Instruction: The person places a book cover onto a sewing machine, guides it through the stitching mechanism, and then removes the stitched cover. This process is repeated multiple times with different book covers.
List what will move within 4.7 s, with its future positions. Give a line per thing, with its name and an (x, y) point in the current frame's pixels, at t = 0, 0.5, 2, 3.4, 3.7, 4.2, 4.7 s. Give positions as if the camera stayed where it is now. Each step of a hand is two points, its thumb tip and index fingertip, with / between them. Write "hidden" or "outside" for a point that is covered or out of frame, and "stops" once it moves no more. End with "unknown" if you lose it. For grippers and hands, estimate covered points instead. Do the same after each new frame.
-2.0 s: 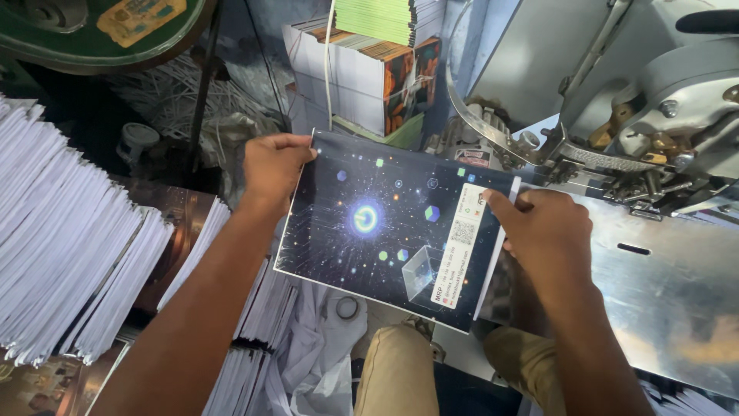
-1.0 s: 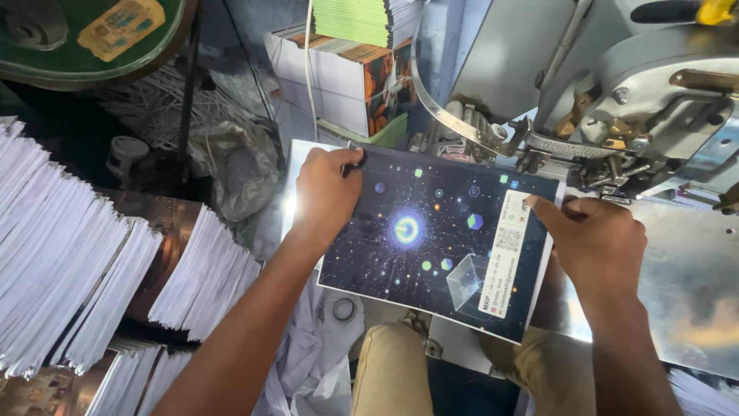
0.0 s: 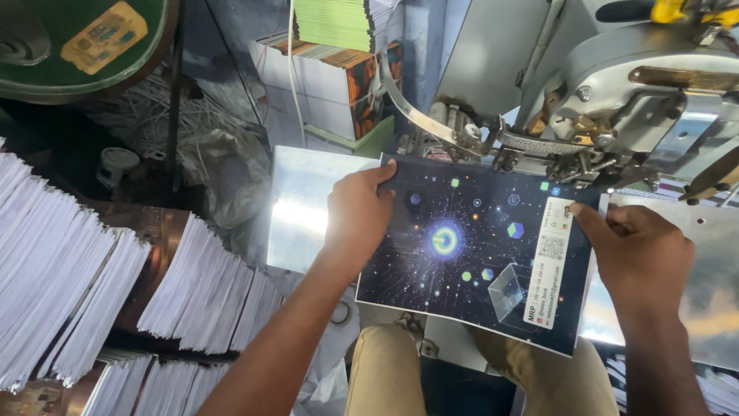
dark space-themed notebook: (477, 252) (491, 250) (509, 256) (557, 265) (570, 268) (581, 270) (583, 273)
left hand: (390, 190)/(392, 162) (403, 194)/(407, 162) (419, 202)/(423, 167) (464, 213)/(469, 182) (477, 216)/(483, 185) (487, 217)/(495, 187) (489, 219)/(495, 187)
right hand: (580, 213)/(605, 228) (596, 220)/(646, 204) (612, 234)/(629, 208) (615, 232)/(622, 202) (630, 235)/(635, 200) (642, 238)/(644, 206) (641, 239)/(644, 208)

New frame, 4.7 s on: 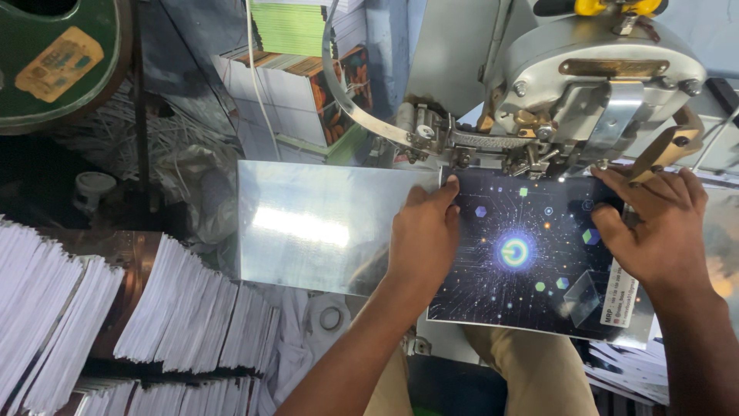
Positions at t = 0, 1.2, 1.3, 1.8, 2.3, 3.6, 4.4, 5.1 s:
dark space-themed notebook: (547, 254) (594, 258) (599, 259) (610, 260) (626, 262) (633, 261) (630, 265) (667, 265)
left hand: (451, 210)/(454, 178) (491, 216)/(491, 185) (493, 217)/(495, 184) (505, 220)/(503, 186) (522, 222)/(521, 189) (527, 220)/(526, 188) (529, 227)/(526, 188) (570, 251)/(563, 190)
right hand: (602, 215)/(603, 184) (554, 201)/(571, 187) (556, 201)/(573, 184) (566, 206)/(575, 179) (585, 208)/(591, 183) (586, 205)/(590, 176) (610, 236)/(633, 184) (660, 242)/(671, 183)

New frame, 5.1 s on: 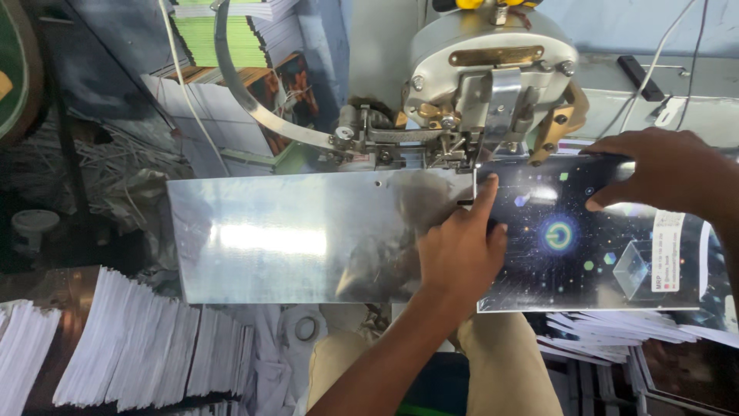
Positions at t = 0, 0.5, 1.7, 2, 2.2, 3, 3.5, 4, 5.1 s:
dark space-themed notebook: (592, 235) (649, 225) (711, 138) outside (722, 201) (682, 203) (682, 206) (708, 204) (709, 259)
left hand: (502, 231)/(490, 175) (566, 257)/(544, 188) (657, 265)/(624, 206) (637, 219)/(608, 205) (607, 196)/(615, 203) (569, 187)/(577, 204) (568, 189)/(575, 202) (581, 187)/(583, 204) (584, 196)/(589, 209)
right hand: (590, 213)/(596, 158) (646, 201)/(661, 168) outside (697, 212)/(679, 187) (634, 229)/(625, 193) (674, 279)/(704, 257) (709, 288)/(693, 267) (732, 289)/(728, 251) (691, 301)/(681, 297)

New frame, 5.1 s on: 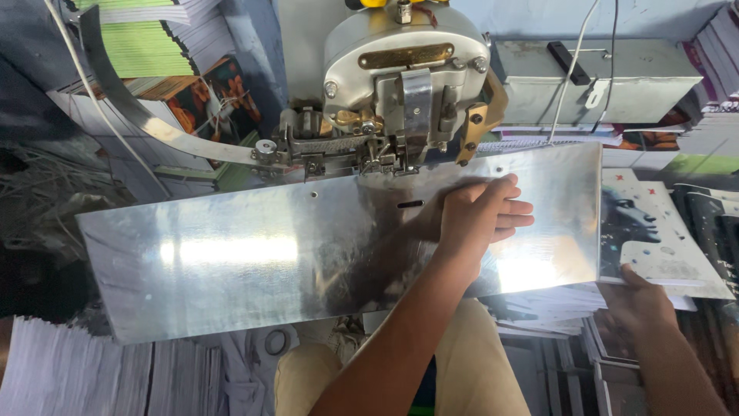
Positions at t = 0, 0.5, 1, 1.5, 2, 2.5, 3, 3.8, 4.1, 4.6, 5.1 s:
left hand: (510, 182)/(520, 193) (511, 183)/(520, 194) (509, 186)/(520, 194) (507, 190)/(520, 194) (507, 189)/(519, 191) (503, 196)/(514, 189) (417, 214)/(407, 197) (309, 233)/(284, 205) (276, 236)/(245, 210) (250, 244)/(224, 218) (147, 261)/(112, 235)
right hand: (627, 266)/(619, 263) (605, 280)/(619, 307) (639, 249)/(651, 281) (716, 187)/(707, 216) (549, 160)/(542, 151) (524, 167)/(521, 152) (515, 177)/(513, 158) (381, 235)/(369, 209) (336, 239)/(311, 210) (274, 224)/(243, 193) (247, 222)/(238, 180)

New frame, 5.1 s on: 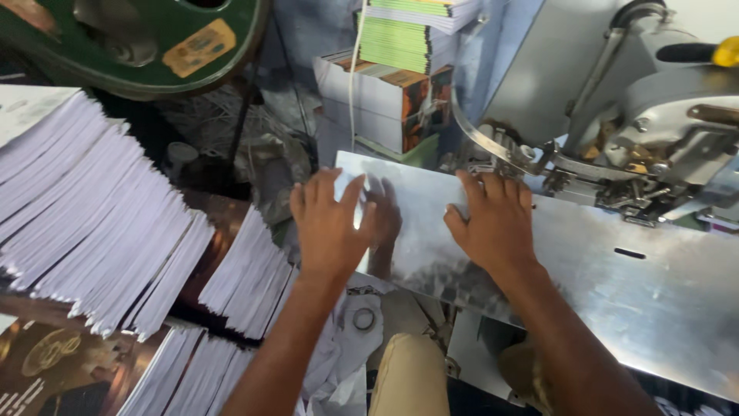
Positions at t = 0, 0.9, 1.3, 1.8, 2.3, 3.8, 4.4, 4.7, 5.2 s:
dark space-themed notebook: (25, 112) (25, 112) (25, 112) outside outside (126, 157) (311, 176) (351, 201) (396, 224)
left hand: (372, 208)/(362, 176) (130, 191)/(86, 139) outside outside (7, 222)/(4, 194) (265, 287)/(234, 230) (302, 146)/(309, 101) (360, 148)/(365, 99) (410, 178)/(414, 147)
right hand: (449, 210)/(461, 172) (451, 208)/(463, 173) (452, 209)/(464, 173) (453, 208)/(466, 173) (440, 205)/(455, 169) (266, 176)/(256, 168) (392, 206)/(384, 184) (433, 225)/(422, 205) (469, 248)/(459, 225)

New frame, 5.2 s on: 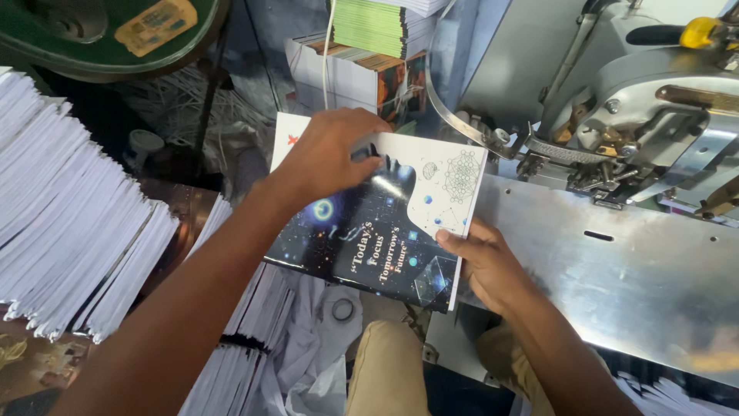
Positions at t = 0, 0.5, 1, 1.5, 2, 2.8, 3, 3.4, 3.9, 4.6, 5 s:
dark space-themed notebook: (369, 211) (381, 222) (381, 216) (372, 226) (349, 210) (294, 175) (290, 176) (291, 200) (341, 208) (367, 216) (373, 220)
left hand: (383, 163)/(387, 131) (383, 175)/(371, 144) (300, 160)/(297, 163) (293, 231)/(299, 206) (276, 231)/(280, 211) (224, 212)/(231, 185) (206, 203)/(213, 180) (197, 178)/(209, 154) (215, 110)/(254, 118) (297, 147)/(289, 138) (303, 152)/(297, 143)
right hand: (443, 234)/(434, 212) (455, 244)/(445, 224) (460, 243)/(450, 222) (450, 244)/(440, 225) (439, 235)/(454, 187) (401, 252)/(390, 230) (396, 251)/(392, 243) (405, 230)/(391, 208) (445, 204)/(433, 197) (461, 185)/(460, 189) (457, 193)/(467, 217)

